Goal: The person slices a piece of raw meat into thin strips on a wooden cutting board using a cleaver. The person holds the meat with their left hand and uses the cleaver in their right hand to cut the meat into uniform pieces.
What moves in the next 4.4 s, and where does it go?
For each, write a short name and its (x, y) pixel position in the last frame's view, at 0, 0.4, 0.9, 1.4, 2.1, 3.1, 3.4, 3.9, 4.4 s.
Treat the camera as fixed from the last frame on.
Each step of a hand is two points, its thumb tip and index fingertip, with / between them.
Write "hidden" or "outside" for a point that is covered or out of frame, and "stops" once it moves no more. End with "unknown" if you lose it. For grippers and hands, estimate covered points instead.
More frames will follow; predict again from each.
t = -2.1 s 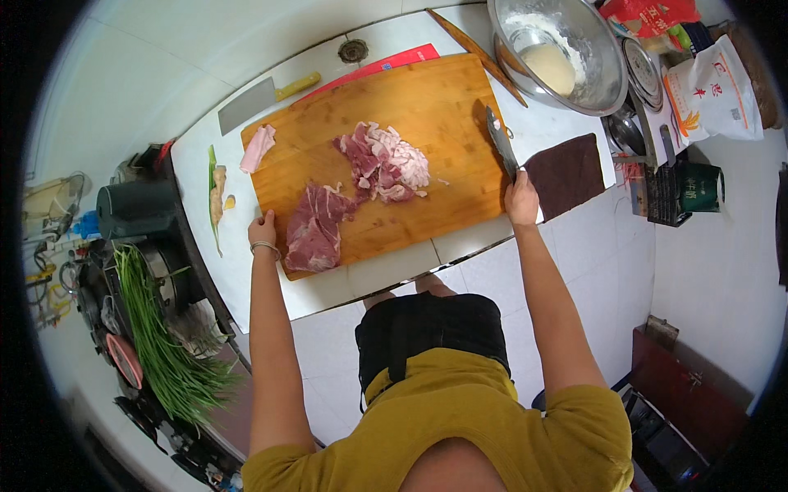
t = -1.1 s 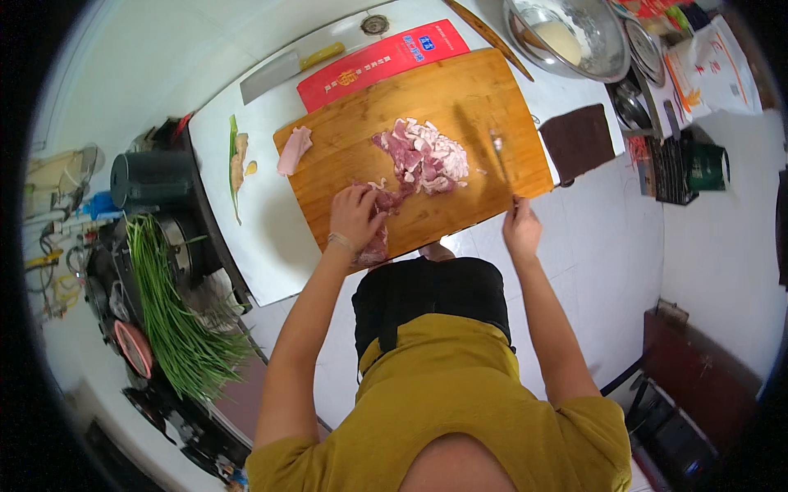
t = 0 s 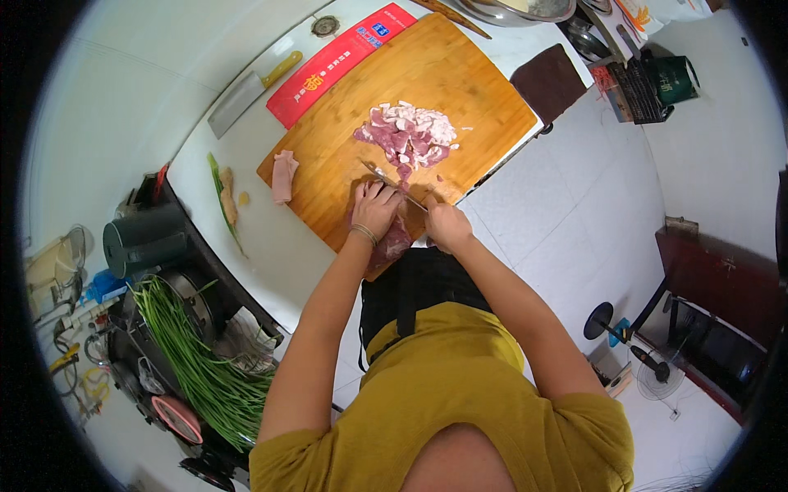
dark-handled cleaver: (401, 192) (384, 179) (399, 162) (397, 195) (407, 200) (395, 187) (405, 181) (385, 177) (392, 187)
right hand: (432, 215)/(433, 208) (416, 207)/(418, 198) (420, 183)/(422, 171) (427, 221)/(430, 214) (425, 231)/(432, 220) (424, 207)/(427, 195) (430, 209)/(433, 200) (413, 210)/(416, 197) (418, 221)/(424, 210)

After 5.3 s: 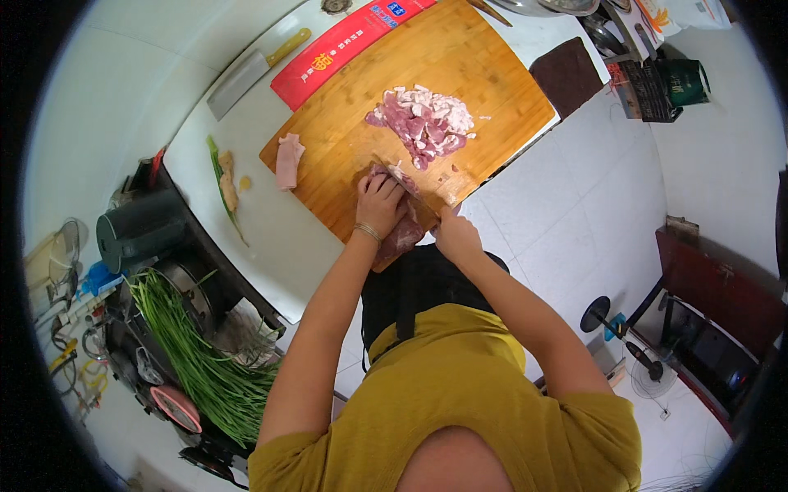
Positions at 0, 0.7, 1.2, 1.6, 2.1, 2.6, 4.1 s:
dark-handled cleaver: (411, 192) (385, 166) (415, 190) (409, 185) (407, 170) (408, 186) (401, 180)
right hand: (435, 224)/(443, 217) (411, 193)/(414, 178) (437, 218)/(439, 202) (437, 218)/(441, 204) (434, 202)/(439, 194) (430, 219)/(438, 203) (423, 211)/(433, 199)

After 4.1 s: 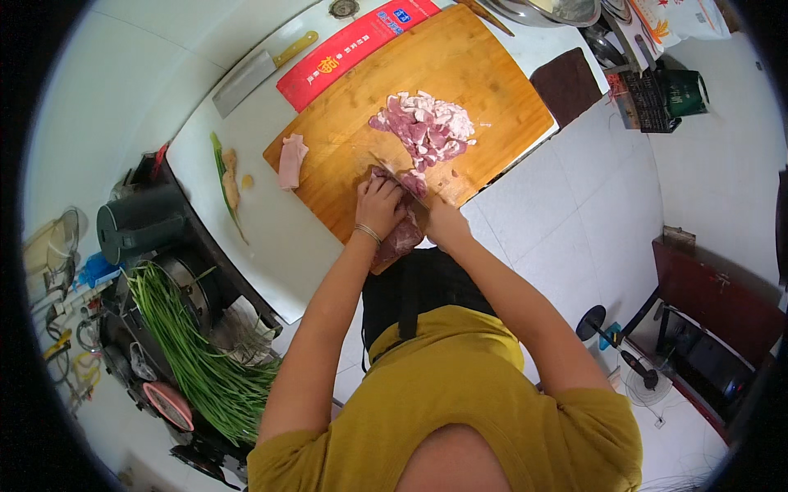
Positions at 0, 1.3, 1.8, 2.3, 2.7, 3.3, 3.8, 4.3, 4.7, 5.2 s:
dark-handled cleaver: (401, 184) (389, 174) (401, 189) (401, 190) (403, 197) (376, 168) (399, 132) (426, 155) (481, 152) (390, 183)
left hand: (403, 209)/(401, 191) (403, 205)/(400, 191) (400, 209)/(398, 190) (402, 207)/(400, 192) (401, 211)/(399, 192) (402, 206)/(402, 191) (403, 206)/(403, 193) (407, 147)/(419, 143) (396, 149)/(393, 142) (397, 201)/(393, 187)
right hand: (422, 216)/(432, 205) (417, 209)/(426, 204) (425, 219)/(430, 209) (428, 225)/(432, 216) (429, 223)/(435, 213) (408, 197)/(413, 191) (428, 168)/(431, 159) (432, 195)/(444, 196) (480, 190)/(489, 196) (419, 206)/(429, 199)

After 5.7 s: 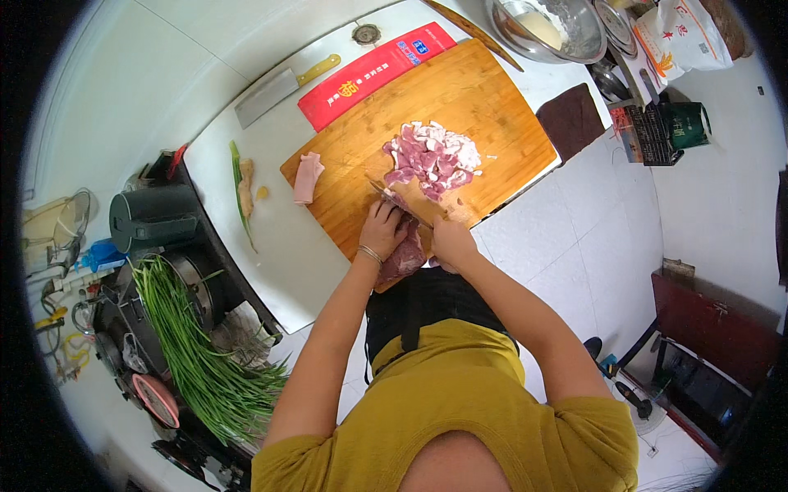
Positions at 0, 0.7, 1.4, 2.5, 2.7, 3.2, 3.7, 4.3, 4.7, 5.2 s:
dark-handled cleaver: (404, 207) (380, 187) (404, 204) (402, 209) (403, 205) (413, 213) (403, 209) (376, 185) (406, 170) (412, 209)
right hand: (432, 231)/(435, 226) (417, 221)/(421, 215) (433, 234)/(435, 228) (428, 232)/(435, 228) (430, 232)/(435, 228) (433, 239)/(436, 236) (433, 236)/(436, 232) (413, 218)/(415, 212) (427, 203)/(433, 198) (441, 236)/(444, 232)

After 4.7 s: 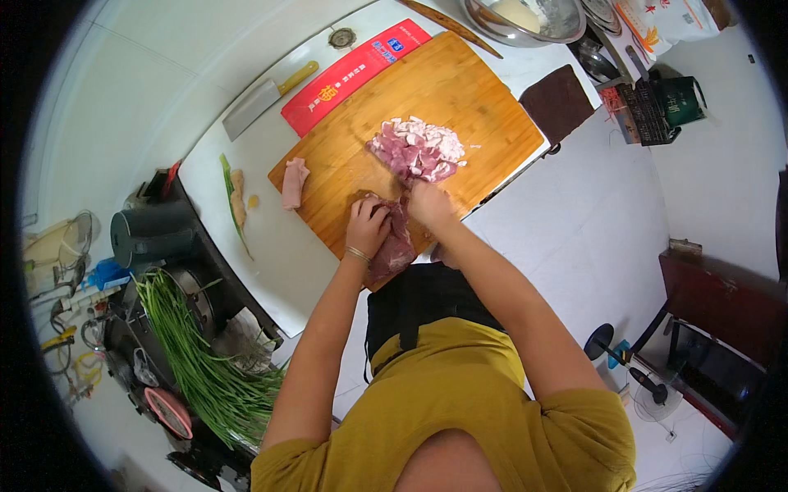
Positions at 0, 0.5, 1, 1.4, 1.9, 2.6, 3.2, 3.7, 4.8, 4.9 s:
dark-handled cleaver: (389, 169) (399, 206) (392, 198) (400, 204) (401, 213) (390, 205) (399, 216) (381, 194) (403, 216) (408, 193)
right hand: (412, 199)/(418, 194) (429, 231)/(432, 227) (423, 226)/(427, 219) (431, 235)/(435, 228) (428, 242)/(430, 235) (422, 236)/(424, 228) (429, 240)/(431, 236) (412, 225)/(413, 214) (428, 237)/(432, 230) (429, 216)/(433, 211)

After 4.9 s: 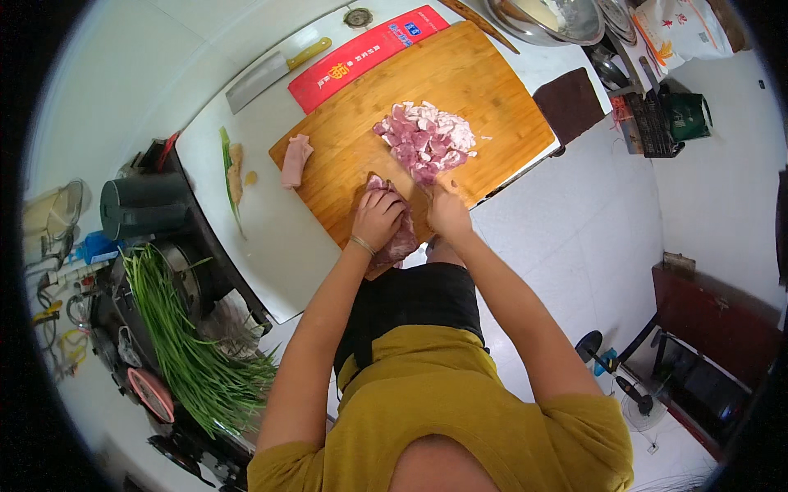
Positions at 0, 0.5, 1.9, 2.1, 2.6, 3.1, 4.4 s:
dark-handled cleaver: (414, 180) (384, 188) (382, 187) (383, 188) (404, 172) (379, 176) (384, 178)
left hand: (399, 216)/(402, 205) (390, 211)/(387, 194) (390, 213)/(388, 197) (390, 214)/(388, 198) (395, 220)/(393, 205) (399, 220)/(398, 207) (400, 217)/(401, 206)
right hand: (434, 206)/(437, 200) (417, 208)/(421, 201) (419, 214)/(422, 207) (423, 216)/(426, 210) (433, 202)/(436, 195) (413, 208)/(418, 201) (414, 213)/(417, 203)

